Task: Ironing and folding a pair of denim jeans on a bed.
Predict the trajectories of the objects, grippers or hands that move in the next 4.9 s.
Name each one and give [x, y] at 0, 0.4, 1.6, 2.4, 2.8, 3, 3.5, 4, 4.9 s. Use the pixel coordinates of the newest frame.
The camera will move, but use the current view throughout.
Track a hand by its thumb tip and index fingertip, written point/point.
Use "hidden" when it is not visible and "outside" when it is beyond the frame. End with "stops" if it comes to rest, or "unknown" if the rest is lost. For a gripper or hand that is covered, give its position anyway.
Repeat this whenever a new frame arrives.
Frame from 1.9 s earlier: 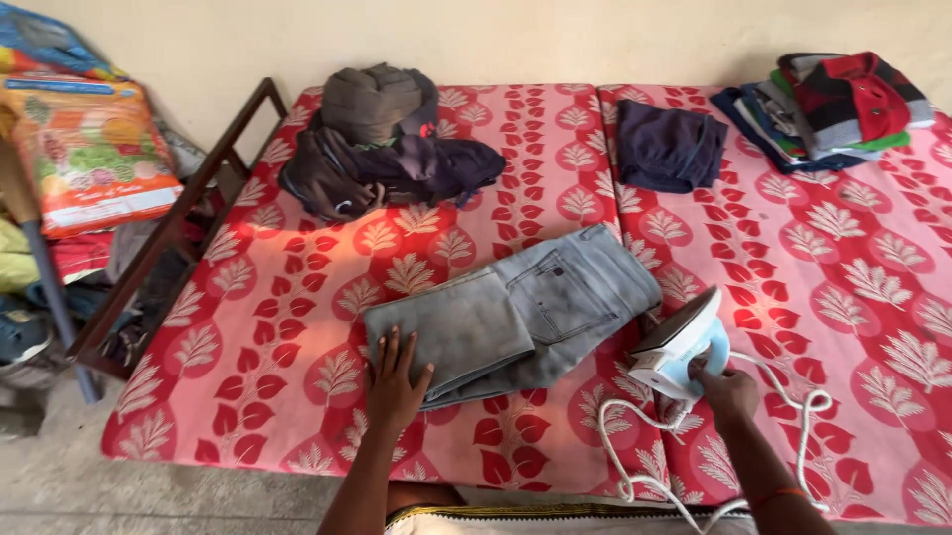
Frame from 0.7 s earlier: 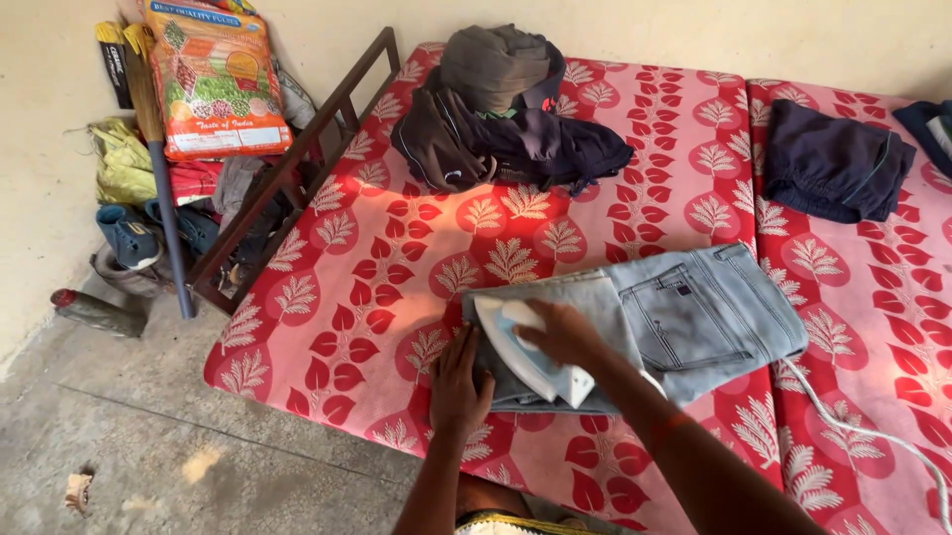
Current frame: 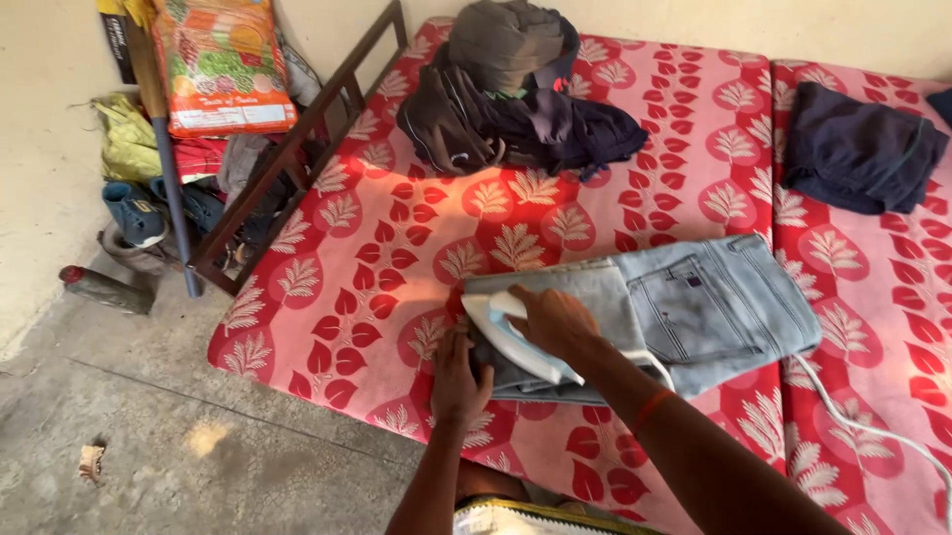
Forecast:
white and blue electric iron: [519, 339] [533, 369] [567, 332] [604, 339] [616, 322] [622, 328] [629, 332] [609, 306] [627, 336]
left hand: [485, 366]/[470, 341] [465, 355]/[459, 337] [481, 358]/[471, 322] [535, 338]/[524, 295] stops
right hand: [505, 322]/[506, 292] [520, 357]/[512, 329] [557, 297]/[577, 307] [590, 294]/[609, 312] [610, 279]/[625, 302] [612, 292]/[628, 311] [621, 295]/[639, 313] [599, 268]/[617, 291] [616, 298]/[634, 323]

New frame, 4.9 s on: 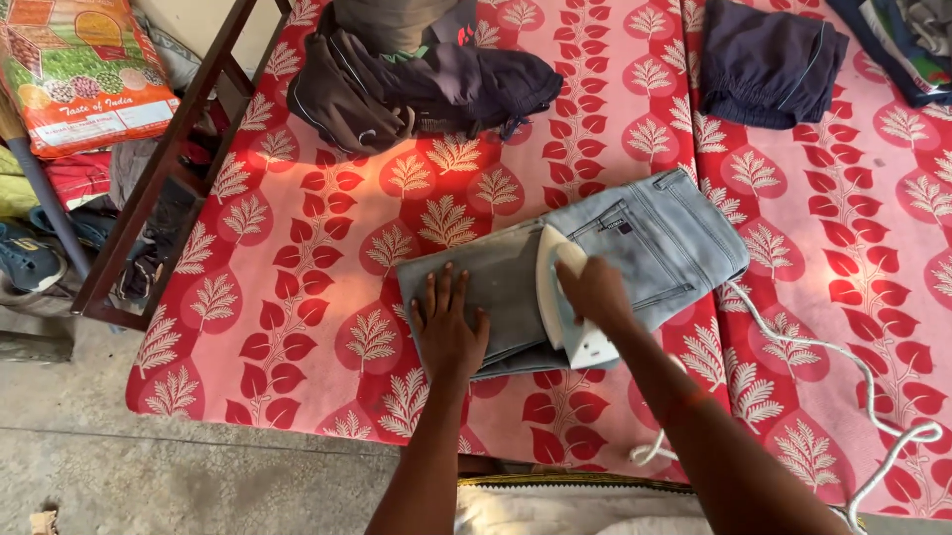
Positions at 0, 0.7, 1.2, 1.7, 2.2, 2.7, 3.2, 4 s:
white and blue electric iron: [570, 297] [549, 291] [535, 315] [533, 322] [529, 317] [556, 319] [560, 316] [495, 308]
left hand: [479, 311]/[461, 270] [479, 313]/[462, 271] [481, 312]/[463, 270] [490, 311]/[462, 272] [492, 318]/[464, 276] [486, 365]/[467, 324] [443, 347]/[429, 318] [432, 349]/[414, 317]
right hand: [553, 262]/[575, 283] [529, 260]/[553, 279] [511, 281]/[534, 294] [514, 293]/[542, 303] [512, 286]/[537, 296] [555, 339]/[571, 333] [569, 295]/[571, 310] [477, 279]/[497, 283]

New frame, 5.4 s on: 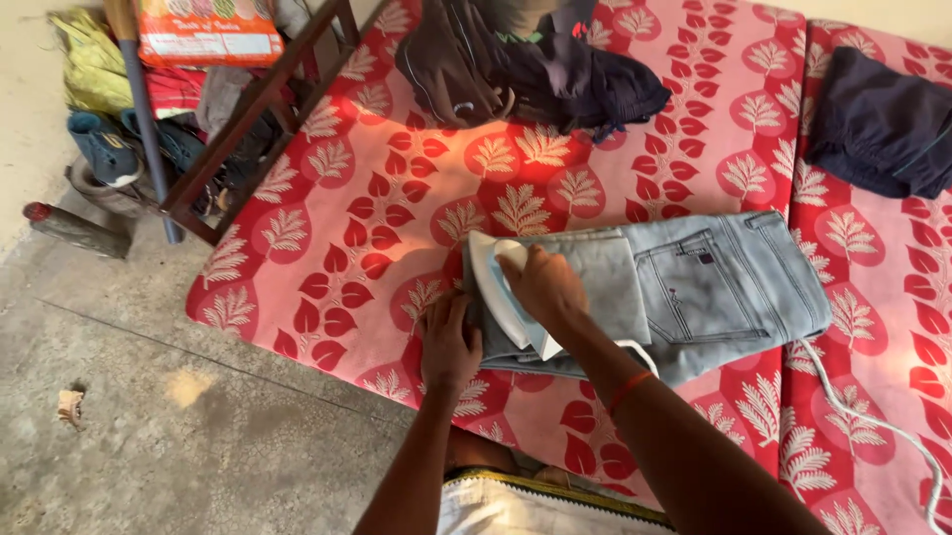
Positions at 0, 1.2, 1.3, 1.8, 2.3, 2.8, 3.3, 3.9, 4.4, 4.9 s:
white and blue electric iron: [509, 296] [582, 314] [590, 308] [603, 303] [626, 282] [620, 295] [591, 339] [516, 305] [512, 343] [543, 361]
right hand: [499, 259]/[531, 261] [580, 283]/[610, 302] [594, 274]/[620, 294] [602, 264]/[632, 284] [630, 242]/[655, 261] [618, 255]/[640, 267] [581, 297]/[607, 301] [503, 271]/[530, 277] [480, 298]/[509, 297] [520, 315]/[544, 315]

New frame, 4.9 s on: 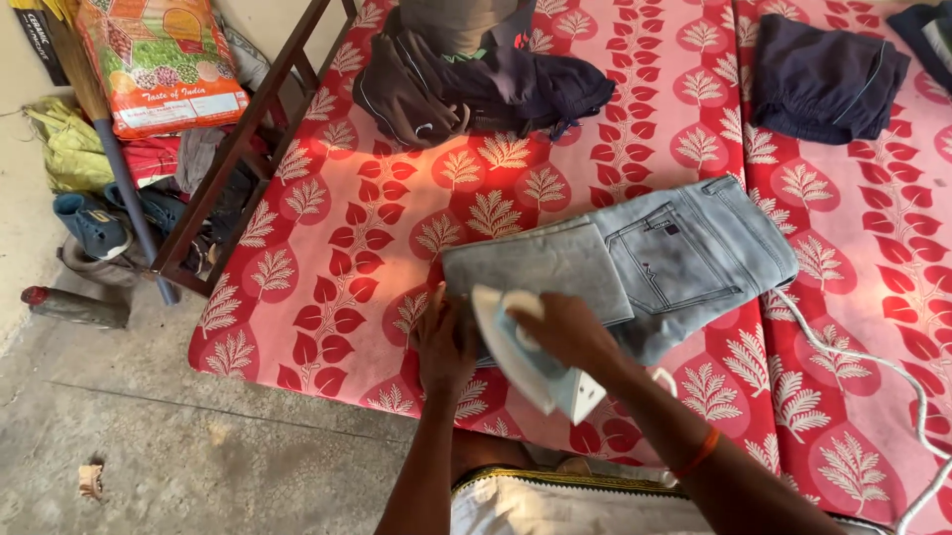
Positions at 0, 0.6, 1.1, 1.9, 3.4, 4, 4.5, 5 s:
white and blue electric iron: [533, 354] [541, 301] [573, 289] [592, 271] [596, 270] [594, 287] [588, 272] [594, 280]
left hand: [470, 323]/[462, 294] [478, 327]/[470, 290] [477, 331]/[470, 295] [524, 313]/[510, 272] stops
right hand: [503, 313]/[528, 311] [525, 269]/[549, 274] [560, 254]/[581, 269] [581, 235]/[597, 251] [586, 235]/[609, 252] [586, 259]/[609, 263] [583, 238]/[610, 246] [584, 245]/[613, 254]

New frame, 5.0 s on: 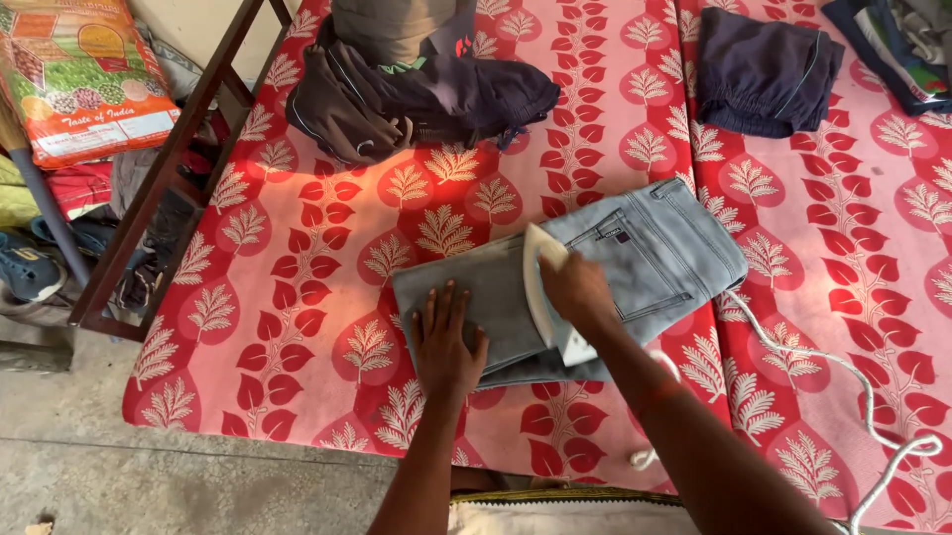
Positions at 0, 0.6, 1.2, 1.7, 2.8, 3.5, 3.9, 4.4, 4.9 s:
white and blue electric iron: [555, 294] [562, 308] [509, 294] [516, 329] [520, 366] [800, 366] [856, 366] [847, 368] [736, 347]
light blue denim jeans: [568, 285] [568, 285] [568, 285] [568, 285] [578, 296] [635, 277] [665, 246] [654, 243] [593, 328]
left hand: [479, 330]/[463, 291] [478, 327]/[463, 288] [477, 327]/[459, 287] [483, 337]/[462, 294] [431, 344]/[405, 322] [550, 188]/[523, 187] [690, 159]/[666, 157] [617, 261]/[589, 262] [533, 318]/[491, 285]
right hand: [542, 259]/[572, 265] [545, 276]/[569, 294] [502, 273]/[526, 283] [487, 290]/[513, 300] [503, 336]/[531, 343] [823, 339]/[811, 370] [886, 349]/[871, 387] [879, 346]/[863, 384] [737, 316]/[747, 339]

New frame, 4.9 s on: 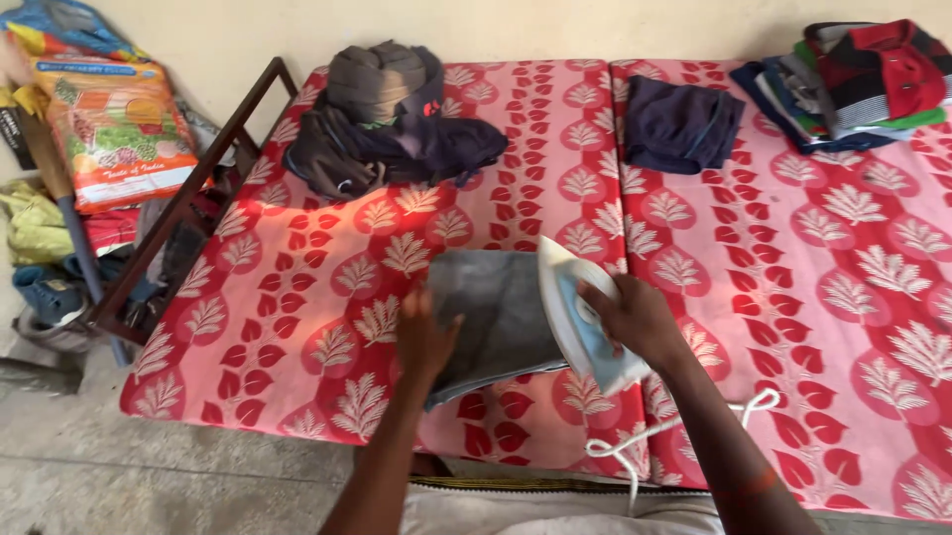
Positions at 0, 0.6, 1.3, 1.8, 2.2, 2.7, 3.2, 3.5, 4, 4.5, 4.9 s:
white and blue electric iron: [586, 315] [530, 320] [572, 318] [566, 342] [555, 347] [506, 337] [476, 299] [460, 299] [486, 310] [480, 363] [488, 376]
left hand: [461, 318]/[427, 289] [485, 313]/[474, 283] [482, 316]/[472, 285] [479, 314]/[472, 283] [478, 315]/[470, 283] [475, 320]/[467, 286] [449, 313]/[438, 282] [441, 313]/[422, 282] [437, 319]/[421, 285] [428, 353]/[418, 332] [430, 390]/[414, 370]
right hand: [580, 287]/[599, 311] [515, 281]/[537, 286] [569, 273]/[590, 303] [555, 298]/[574, 324] [542, 304]/[559, 329] [491, 292]/[510, 305] [458, 270]/[481, 271] [432, 268]/[455, 269] [461, 270]/[486, 269] [446, 355]/[477, 349] [474, 348]/[496, 349]

